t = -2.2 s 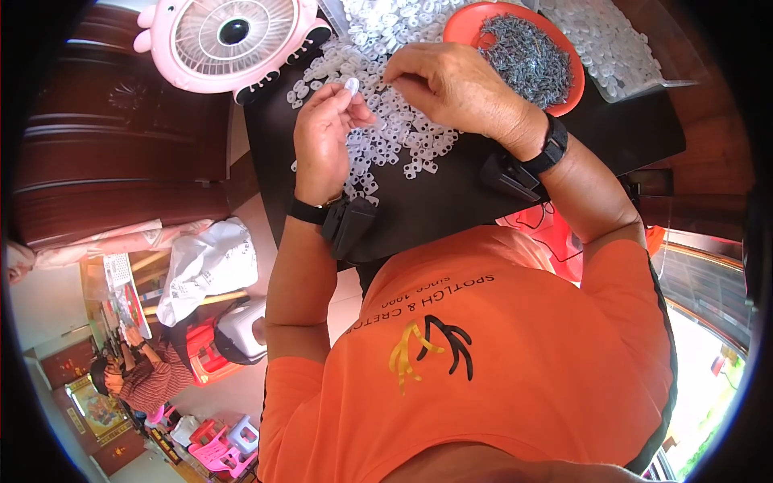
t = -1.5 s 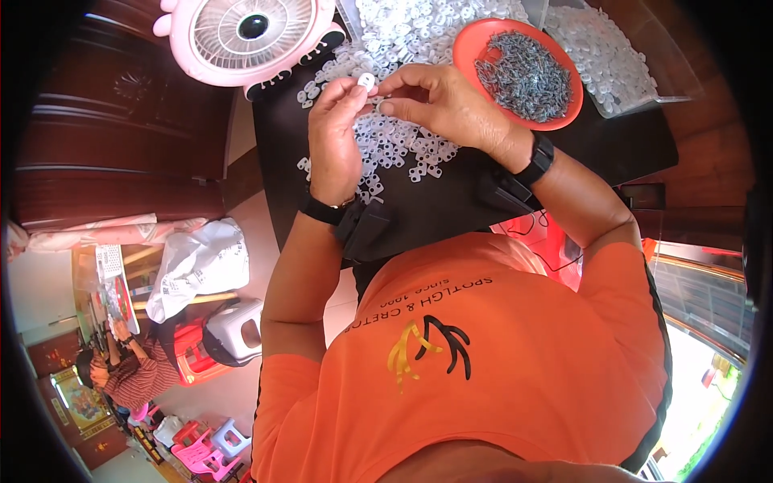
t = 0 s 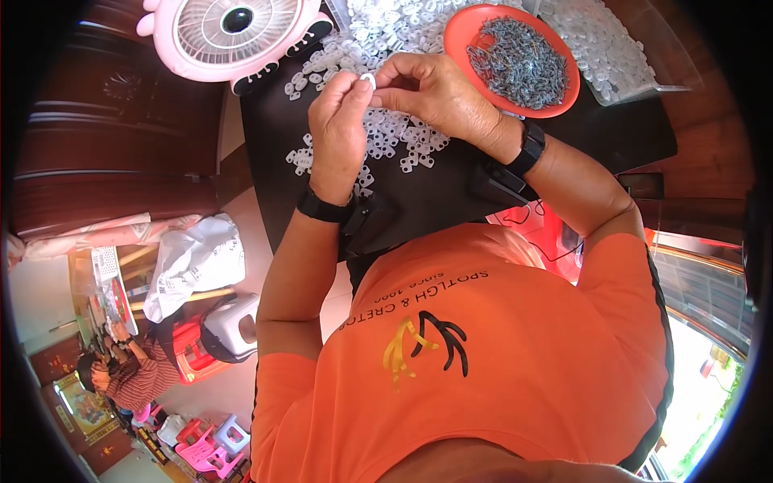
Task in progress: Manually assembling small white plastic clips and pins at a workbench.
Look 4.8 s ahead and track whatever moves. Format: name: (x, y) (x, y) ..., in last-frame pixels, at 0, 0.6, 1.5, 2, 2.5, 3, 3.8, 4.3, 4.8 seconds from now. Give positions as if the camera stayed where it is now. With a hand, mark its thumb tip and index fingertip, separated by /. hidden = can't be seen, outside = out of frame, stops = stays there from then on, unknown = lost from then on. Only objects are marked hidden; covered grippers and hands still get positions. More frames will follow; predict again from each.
white plastic clip assembly: (367, 81) (342, 80) hidden hidden hidden hidden hidden hidden hidden
flat white plastic plate with holes: hidden hidden hidden hidden (356, 101) (364, 94) (371, 88) stops
left hand: (366, 82)/(368, 94) (332, 77)/(344, 85) (367, 115)/(356, 111) (370, 112)/(359, 109) (351, 98)/(353, 95) (356, 88)/(358, 82) (368, 86)/(374, 102) (371, 89)/(375, 97) (366, 89)/(370, 104)
right hand: (376, 102)/(377, 90) (386, 73)/(398, 84) (393, 84)/(389, 77) (395, 89)/(390, 80) (395, 83)/(388, 76) (381, 100)/(370, 90) (390, 92)/(388, 86) (382, 98)/(377, 97) (386, 93)/(377, 89)

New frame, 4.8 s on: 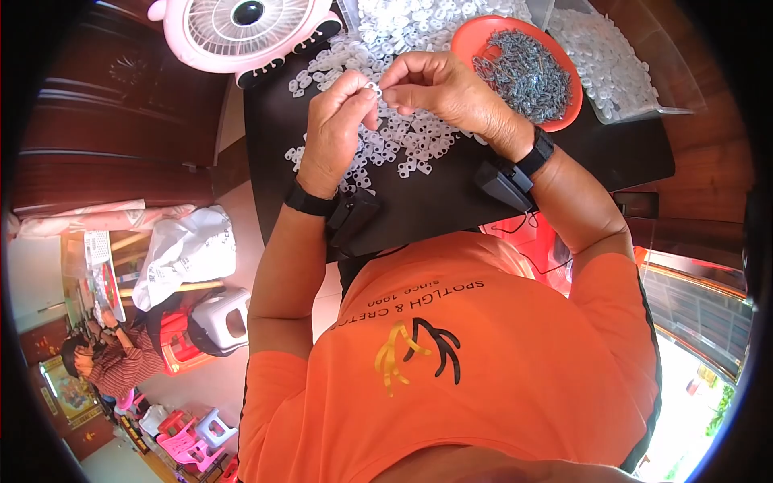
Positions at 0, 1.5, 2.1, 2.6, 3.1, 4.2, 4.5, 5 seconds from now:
flat white plastic plate with holes: (373, 88) (377, 93) (381, 96) (384, 102) (369, 93) hidden hidden hidden
left hand: (371, 91)/(373, 107) (379, 98)/(378, 113) (383, 104)/(380, 120) (387, 112)/(386, 125) (370, 100)/(372, 115) (289, 73)/(302, 76) (296, 73)/(307, 81) (351, 81)/(356, 94)
right hand: (389, 97)/(381, 93) (396, 89)/(389, 83) (396, 94)/(389, 88) (400, 100)/(397, 94) (408, 83)/(401, 70) (341, 58)/(333, 46) (338, 61)/(339, 53) (376, 91)/(375, 84)

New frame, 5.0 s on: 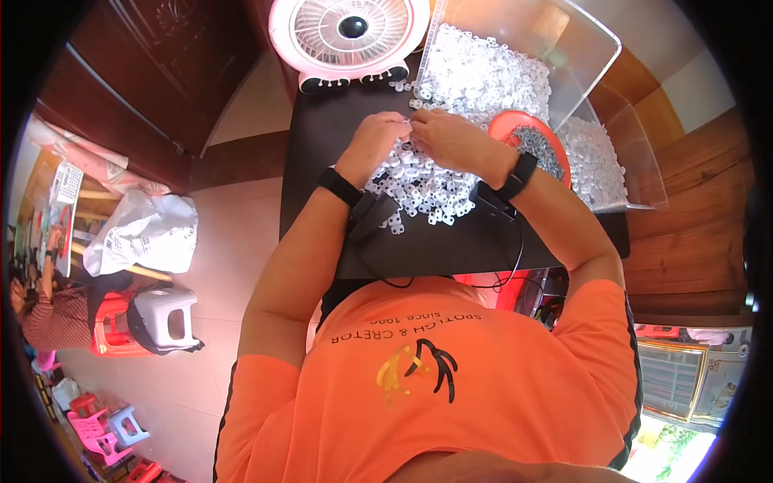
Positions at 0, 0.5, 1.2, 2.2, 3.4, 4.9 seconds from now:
flat white plastic plate with holes: hidden hidden hidden (409, 114) (425, 130) (424, 137)
small metal pin: hidden hidden hidden (412, 108) (429, 125) (428, 134)
rounded white plastic clip: hidden hidden hidden (439, 118) (429, 131) (434, 130)
left hand: (404, 127)/(402, 139) (340, 93)/(346, 98) (346, 91)/(352, 90) (405, 114)/(412, 128) (420, 130)/(429, 143) (426, 140)/(422, 155)
right hand: (417, 142)/(416, 136) (400, 97)/(400, 95) (419, 134)/(418, 132) (447, 120)/(435, 114) (437, 135)/(433, 128) (442, 134)/(435, 126)

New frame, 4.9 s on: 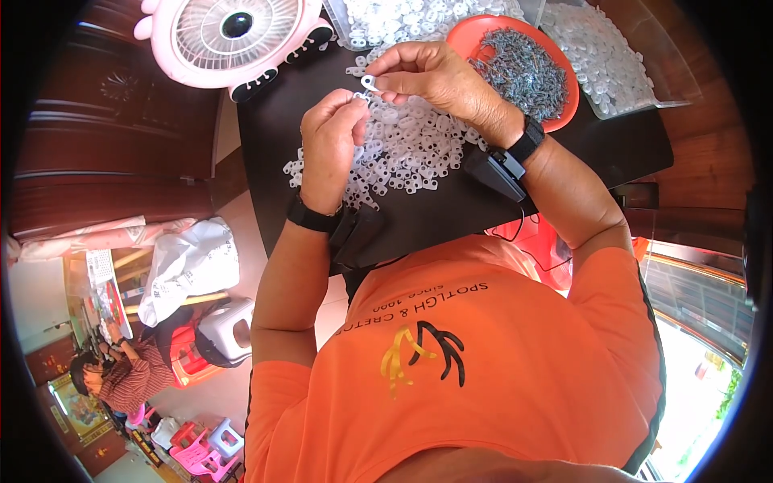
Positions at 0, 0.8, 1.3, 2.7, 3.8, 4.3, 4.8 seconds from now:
rounded white plastic clip: (370, 83) (361, 86) (366, 94) (369, 103) (368, 96) (364, 98) hidden
left hand: (362, 100)/(367, 117) (356, 98)/(371, 110) (354, 97)/(373, 102) (349, 102)/(380, 110) (347, 98)/(367, 96) (345, 95)/(366, 98) (311, 84)/(339, 90)
right hand: (379, 84)/(370, 77) (369, 112)/(362, 85) (372, 112)/(362, 86) (367, 116)/(363, 97) (366, 119)/(355, 92) (367, 113)/(359, 94) unknown

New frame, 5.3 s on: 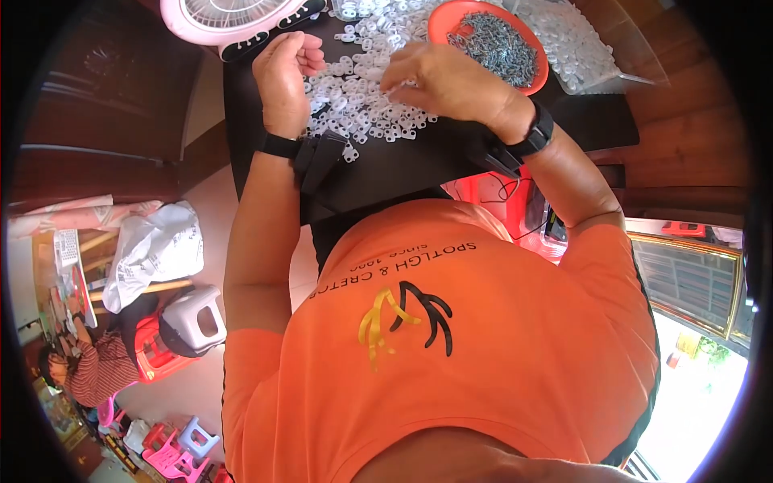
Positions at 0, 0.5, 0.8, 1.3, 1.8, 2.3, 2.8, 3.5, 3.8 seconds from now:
flat white plastic plate with holes: hidden hidden hidden hidden (346, 52) (349, 54) (338, 50) (333, 44) (332, 44)
left hand: (296, 35)/(316, 41) (295, 35)/(315, 43) (295, 35)/(315, 41) (309, 37)/(328, 45) (349, 53)/(354, 68) (344, 53)/(354, 65) (334, 50)/(342, 65) (332, 46)/(338, 63) (330, 46)/(335, 63)
right hand: (397, 97)/(390, 88) (377, 67)/(372, 59) (392, 106)/(387, 99) (372, 67)/(368, 61) (360, 54)/(355, 50) (361, 60)/(355, 48) (372, 34)/(369, 26) (460, 48)/(458, 43) (458, 38)/(460, 37)

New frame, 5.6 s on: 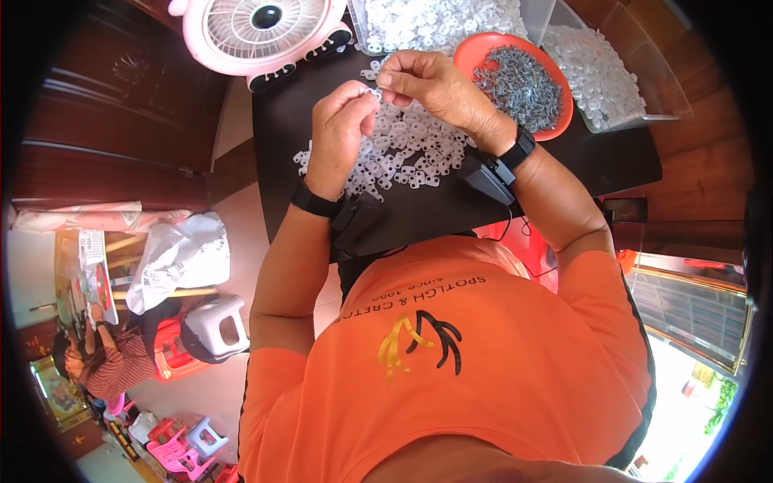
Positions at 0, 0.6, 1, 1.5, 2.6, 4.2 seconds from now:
flat white plastic plate with holes: hidden (376, 95) (376, 99) (344, 82) (341, 83) (366, 93)
small metal pin: (378, 87) (377, 89) (374, 93) (347, 75) (343, 76) (370, 89)
rounded white plastic clip: hidden hidden hidden (369, 75) (371, 97) (377, 81)
right hand: (381, 78)/(381, 88) (380, 85)/(380, 93) (377, 91)/(380, 99) (378, 85)/(376, 84) (376, 95)/(366, 93) (385, 79)/(372, 75)

